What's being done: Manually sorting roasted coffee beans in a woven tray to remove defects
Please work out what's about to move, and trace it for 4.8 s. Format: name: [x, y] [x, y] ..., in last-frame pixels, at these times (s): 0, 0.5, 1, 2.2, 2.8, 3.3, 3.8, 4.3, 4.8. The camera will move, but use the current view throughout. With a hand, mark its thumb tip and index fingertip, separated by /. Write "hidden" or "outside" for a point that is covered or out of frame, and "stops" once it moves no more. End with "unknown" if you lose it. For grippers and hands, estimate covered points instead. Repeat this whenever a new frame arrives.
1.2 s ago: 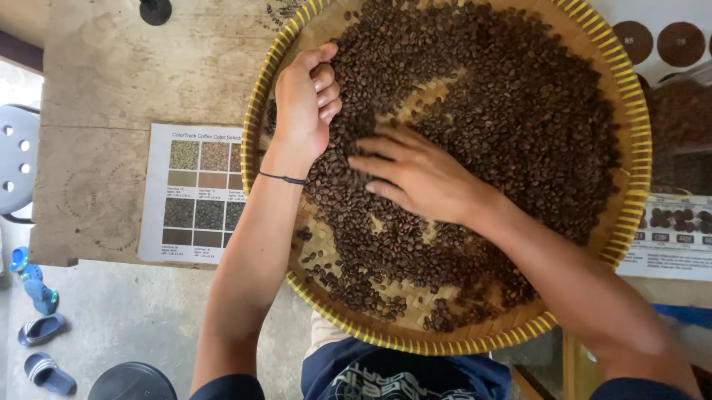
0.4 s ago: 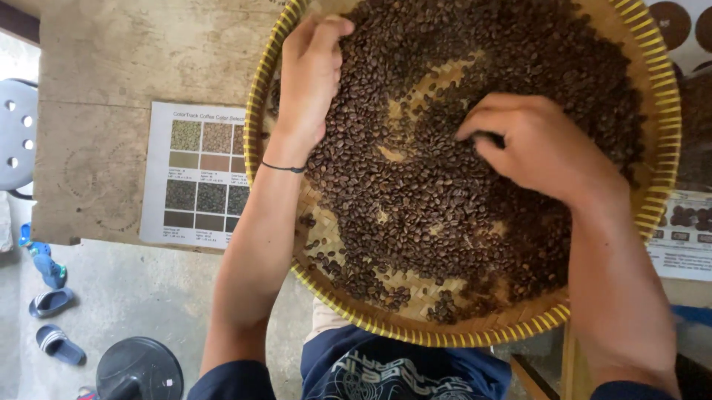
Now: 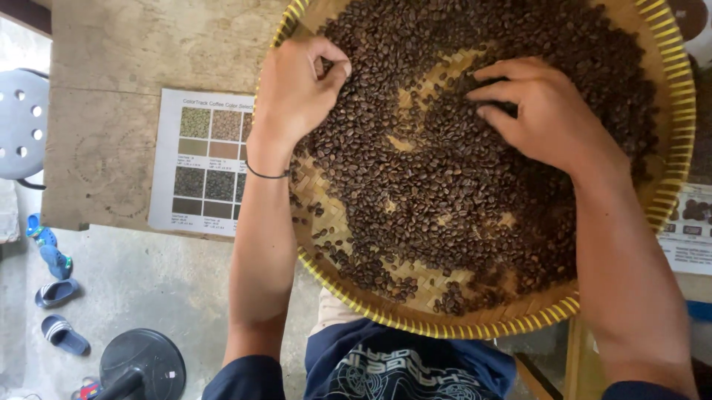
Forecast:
small handful of roasted coffee beans: [323, 68] hidden hidden hidden hidden hidden hidden [376, 124] [368, 113]
left hand: [346, 68]/[353, 67] [338, 99]/[344, 101] [326, 62]/[315, 82] [353, 118]/[352, 120] [354, 75]/[347, 102] [368, 87]/[394, 93] [386, 115]/[396, 110] [393, 125]/[394, 119] [397, 128]/[395, 127]
right hand: [486, 112]/[471, 95] [487, 97]/[473, 89] [465, 113]/[446, 96] [452, 110]/[441, 101] [428, 123]/[423, 112] [405, 119]/[405, 110] [407, 119]/[396, 104] [412, 115]/[416, 118] [415, 116]/[421, 118]

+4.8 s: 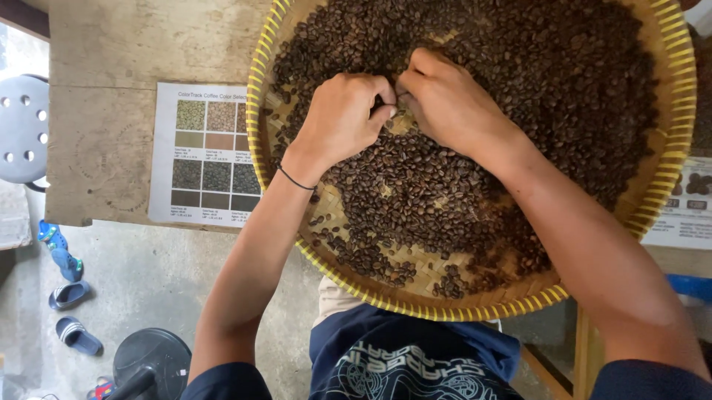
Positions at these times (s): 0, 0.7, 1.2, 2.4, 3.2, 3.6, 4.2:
small handful of roasted coffee beans: [358, 94] [344, 78] hidden [328, 87] [303, 73] [289, 66] hidden
left hand: [390, 110]/[387, 109] [352, 53]/[349, 56] [333, 60]/[350, 59] [344, 88]/[349, 87] [294, 53]/[313, 62] [319, 55]/[320, 76] [318, 150]/[320, 140]
right hand: [407, 96]/[413, 98] [398, 104]/[399, 103] [428, 54]/[426, 52] [405, 70]/[400, 73] [361, 110]/[356, 103] [401, 69]/[402, 81] [391, 99]/[378, 112]

